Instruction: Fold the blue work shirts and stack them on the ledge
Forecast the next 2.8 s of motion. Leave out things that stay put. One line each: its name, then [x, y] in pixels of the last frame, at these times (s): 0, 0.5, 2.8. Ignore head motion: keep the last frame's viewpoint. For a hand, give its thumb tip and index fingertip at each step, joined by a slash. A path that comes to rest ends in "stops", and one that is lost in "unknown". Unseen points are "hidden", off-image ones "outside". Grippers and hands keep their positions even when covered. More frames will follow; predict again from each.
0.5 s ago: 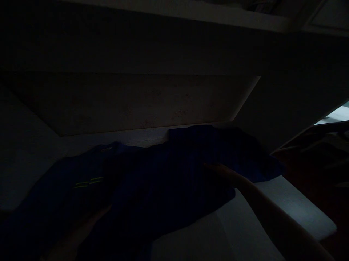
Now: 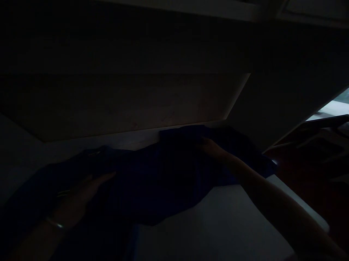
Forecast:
navy work shirt with wide reflective stripes: [166, 178] [210, 159] [229, 160]
blue work shirt with thin yellow stripes: [60, 192] [60, 192] [159, 217]
right hand: [195, 146]/[194, 143] [248, 141]/[256, 135] [201, 161]/[202, 160]

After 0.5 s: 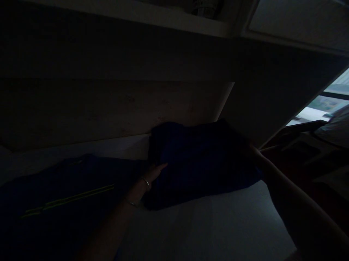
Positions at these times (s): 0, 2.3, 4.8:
navy work shirt with wide reflective stripes: [199, 165] [202, 179] [202, 179]
blue work shirt with thin yellow stripes: [63, 214] [142, 237] [125, 257]
left hand: [167, 163]/[166, 164] [104, 228]/[99, 214] unknown
right hand: [236, 146]/[243, 140] [190, 168]/[192, 167] unknown

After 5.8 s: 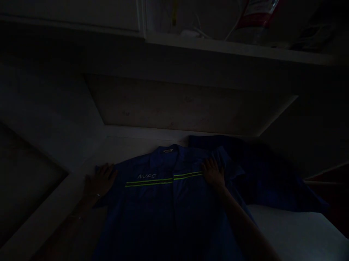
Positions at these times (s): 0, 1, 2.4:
blue work shirt with thin yellow stripes: [174, 207] [176, 210] [181, 204]
right hand: [204, 165]/[206, 159] [204, 165]/[205, 160] [231, 153]/[231, 154]

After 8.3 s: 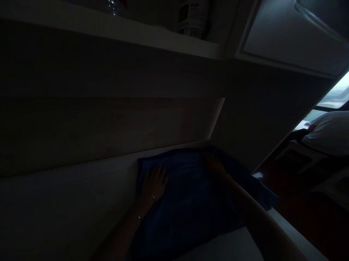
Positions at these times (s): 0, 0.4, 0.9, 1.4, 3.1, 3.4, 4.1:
blue work shirt with thin yellow stripes: [196, 196] [198, 195] [201, 195] [201, 195] [191, 199] [192, 202] outside
left hand: [169, 181]/[166, 171] [174, 237]/[172, 216] outside outside [138, 207]/[136, 207] [139, 197]/[142, 198] outside/[127, 246]
right hand: [205, 162]/[202, 155] [205, 191]/[203, 183] outside outside [237, 183]/[241, 179] [243, 182]/[239, 180] [276, 249]/[285, 240]

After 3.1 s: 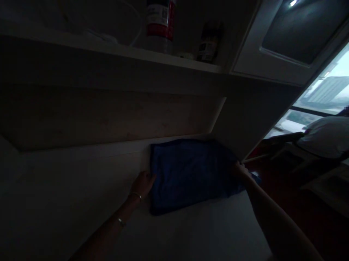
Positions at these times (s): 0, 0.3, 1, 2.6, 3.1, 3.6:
blue work shirt with thin yellow stripes: [194, 174] [194, 176] [194, 227] [32, 241] outside [60, 237]
left hand: [155, 174]/[152, 176] [156, 167]/[157, 169] [152, 207]/[149, 196] outside outside [83, 176]/[80, 168]
right hand: [231, 166]/[234, 163] [235, 164]/[232, 164] [253, 204]/[261, 203] [76, 247]/[62, 234] [81, 229]/[84, 205] [154, 168]/[154, 162]

